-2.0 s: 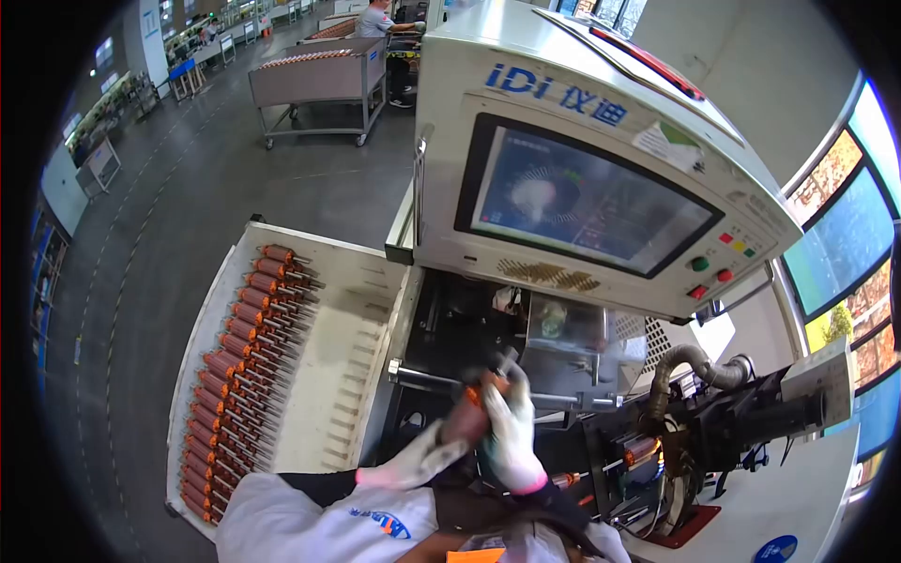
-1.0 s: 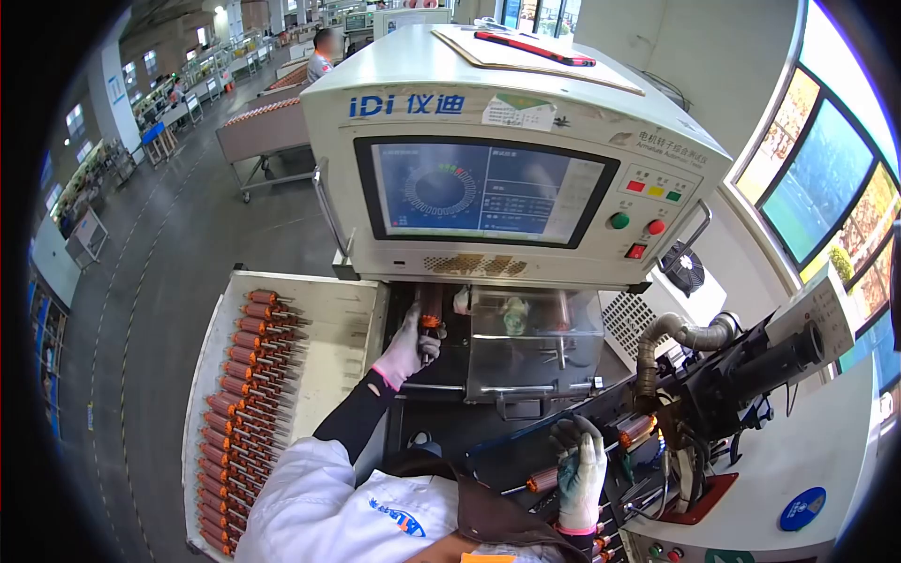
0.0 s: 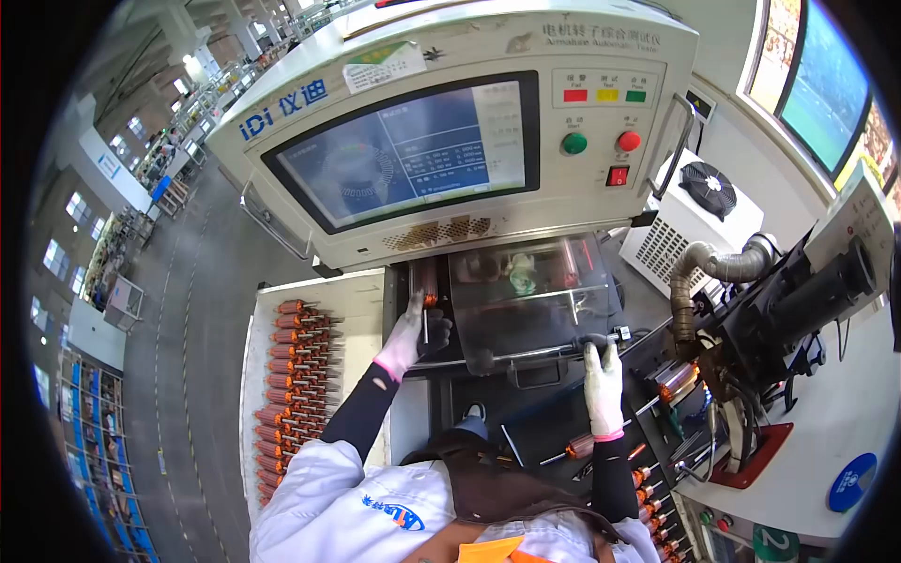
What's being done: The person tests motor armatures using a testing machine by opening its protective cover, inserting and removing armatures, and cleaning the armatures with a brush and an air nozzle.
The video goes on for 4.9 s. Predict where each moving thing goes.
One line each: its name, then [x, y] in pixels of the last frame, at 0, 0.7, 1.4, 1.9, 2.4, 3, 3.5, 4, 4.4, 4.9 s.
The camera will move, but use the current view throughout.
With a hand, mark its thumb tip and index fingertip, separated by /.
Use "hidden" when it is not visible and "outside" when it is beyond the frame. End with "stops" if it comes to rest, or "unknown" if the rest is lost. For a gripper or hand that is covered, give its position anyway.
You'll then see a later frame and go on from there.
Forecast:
clear plastic protective cover: [532, 310] [364, 334] [366, 349] [365, 348] [360, 341] [395, 333] [437, 331] [488, 308] [500, 304] [544, 301]
left hand: [420, 295]/[443, 311] [350, 361]/[361, 351] [361, 359]/[374, 370] [364, 359]/[376, 371] [340, 369]/[368, 373] [343, 365]/[354, 350] [365, 366]/[371, 351] [406, 352]/[415, 340] [423, 287]/[435, 301] [411, 285]/[433, 301]
right hand: [586, 347]/[588, 336] [473, 374]/[489, 362] [471, 379]/[486, 364] [469, 381]/[486, 364] [473, 378]/[486, 365] [477, 375]/[490, 362] [480, 372]/[485, 365] [528, 363]/[535, 354] [553, 354]/[556, 349] [604, 343]/[602, 344]

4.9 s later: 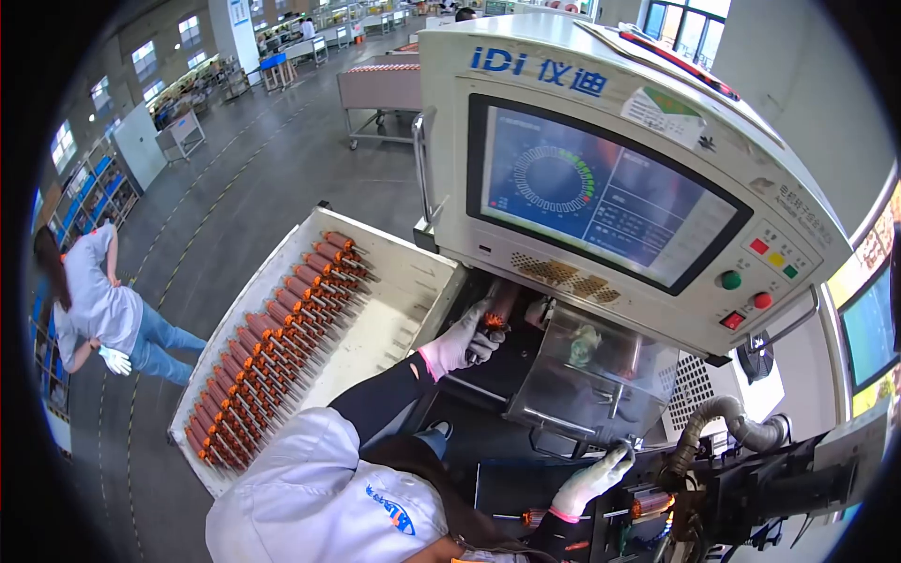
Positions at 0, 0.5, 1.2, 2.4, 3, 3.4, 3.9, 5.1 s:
red-striped copper-wound armature: [500, 305] [501, 306] [499, 302] [499, 302] [499, 302] [499, 300] [497, 298] [472, 287]
clear plastic protective cover: [591, 380] [592, 380] [542, 360] [469, 340] [484, 352] [537, 374] [533, 374] [469, 343]
left hand: [493, 302]/[502, 327] [493, 299]/[507, 324] [449, 361]/[462, 357] [429, 346]/[427, 363] [436, 349]/[436, 363] [514, 297]/[506, 327] [511, 303]/[508, 328] [417, 318]/[429, 345]
right hand: [628, 446]/[622, 445] [627, 447]/[621, 444] [575, 435]/[572, 431] [496, 424]/[507, 413] [520, 427]/[525, 419] [544, 433]/[553, 426] [540, 434]/[550, 425] [498, 418]/[513, 408]

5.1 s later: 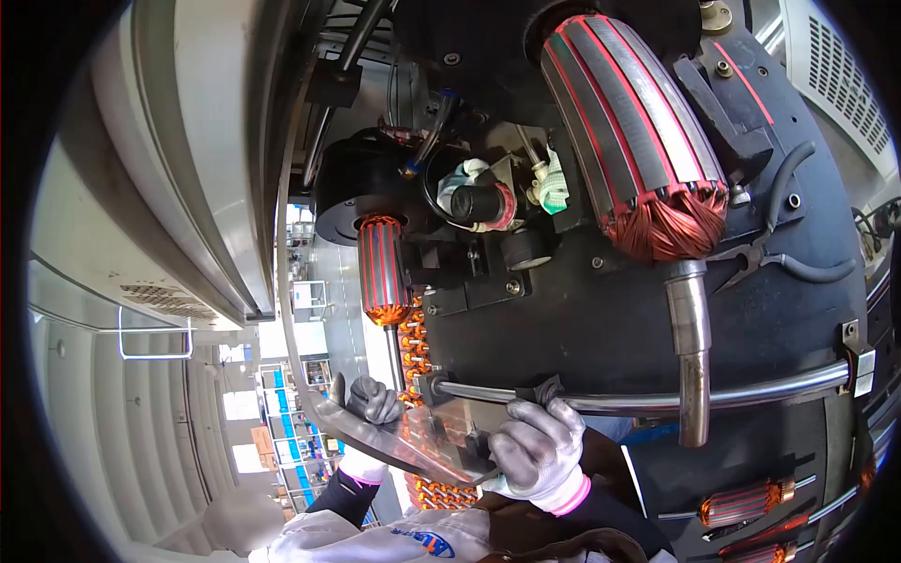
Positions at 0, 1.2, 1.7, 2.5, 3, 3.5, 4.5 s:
clear plastic protective cover: [373, 373] [445, 385] [442, 382] [367, 367] [365, 368] [368, 372] [505, 393]
left hand: [333, 376]/[366, 393] [359, 281]/[417, 315] [351, 286]/[416, 310] [325, 376]/[363, 393] [332, 372]/[364, 392] [333, 372]/[363, 395] [376, 352]/[318, 297]
right hand: [472, 462]/[486, 439] [539, 483]/[561, 465] [556, 465]/[563, 467] [483, 449]/[494, 448] [484, 446]/[493, 449] [489, 443]/[494, 448] [689, 542]/outside

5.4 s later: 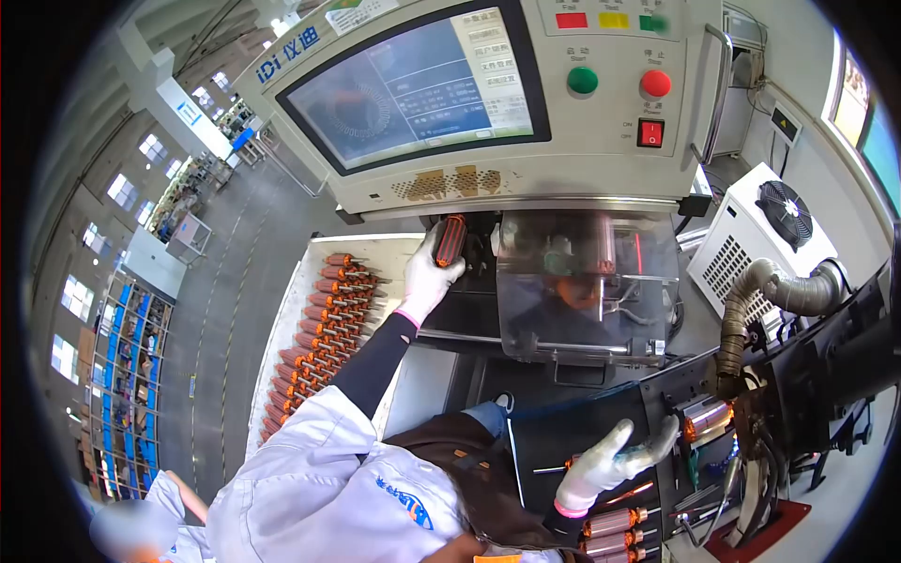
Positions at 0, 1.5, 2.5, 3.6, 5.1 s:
red-striped copper-wound armature: [450, 241] [567, 526] [564, 533] [549, 540] [548, 527]
left hand: [466, 264]/[445, 225] [612, 533]/[643, 511] outside/[622, 522] outside/[626, 525] [565, 541]/[623, 491]
right hand: [635, 423]/[677, 420] [546, 555]/[592, 493] [519, 551]/[594, 508] [515, 556]/[586, 502] [515, 545]/[575, 489]

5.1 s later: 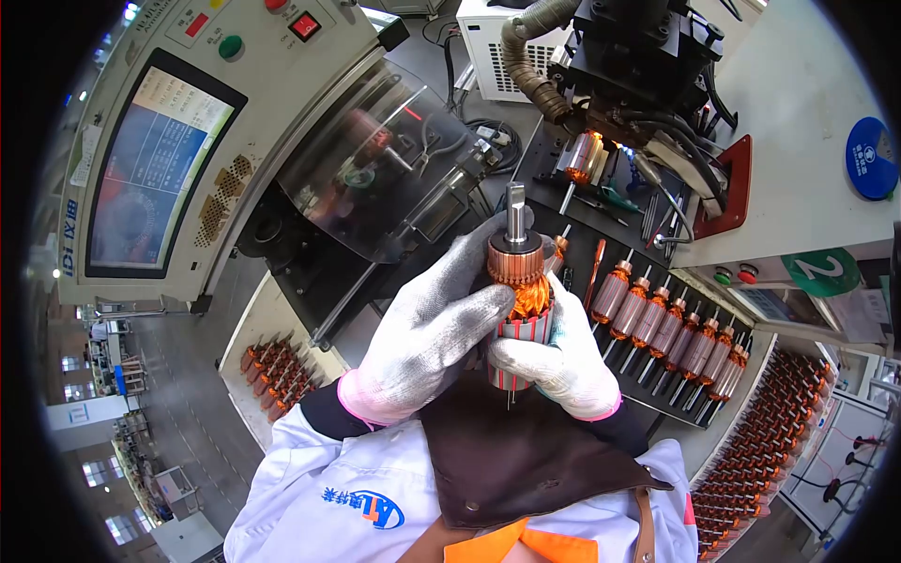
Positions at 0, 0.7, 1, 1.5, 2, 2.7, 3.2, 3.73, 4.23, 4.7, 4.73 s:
red-striped copper-wound armature: [518, 321] [511, 311] [511, 313] [504, 306] [500, 303] [462, 318] [290, 301] [284, 253] stops
clear plastic protective cover: [377, 169] [377, 169] [377, 169] [377, 169] [377, 169] [377, 169] [377, 169] [377, 169] [377, 169] [323, 226] [316, 234]
left hand: [504, 295]/[512, 221] [489, 302]/[505, 223] [491, 305]/[498, 221] [487, 305]/[498, 226] [478, 297]/[478, 217] [397, 315]/[403, 251] [275, 331]/[317, 324] [272, 261]/[301, 268] [264, 255]/[293, 254] [282, 322]/[281, 304] [283, 326]/[279, 308]
right hand: [489, 351]/[494, 271] [475, 346]/[501, 270] [474, 349]/[495, 273] [464, 343]/[496, 271] [467, 338]/[488, 272] [430, 336]/[432, 280] [280, 317]/[292, 291] [378, 237]/[379, 227] [461, 130]/[471, 116] [388, 223]/[397, 199] [381, 233]/[389, 212]

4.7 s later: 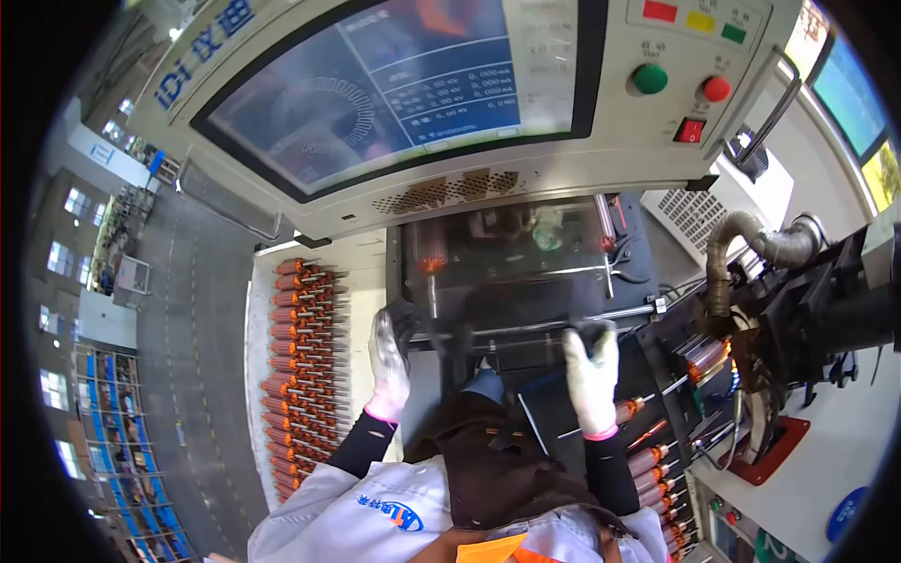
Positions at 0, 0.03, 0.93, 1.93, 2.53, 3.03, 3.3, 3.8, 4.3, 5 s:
clear plastic protective cover: [504, 279] [491, 279] [427, 284] [430, 289] [498, 277] [507, 278] [504, 277] [504, 282] [450, 296] [405, 291]
left hand: [397, 331]/[398, 301] [395, 336]/[394, 304] [361, 334]/[347, 345] [356, 334]/[383, 335] [413, 255]/[441, 266] [430, 251]/[436, 258] [434, 251]/[442, 259] [441, 268]/[442, 281] [378, 357]/[375, 344] [372, 369]/[347, 366]
right hand: [570, 336]/[588, 317] [557, 339]/[573, 322] [487, 351]/[504, 338] [485, 351]/[502, 340] [567, 336]/[570, 333] [581, 333]/[587, 329] [581, 334]/[587, 330] [576, 334]/[573, 325] [531, 343]/[533, 331] [487, 359]/[508, 342]

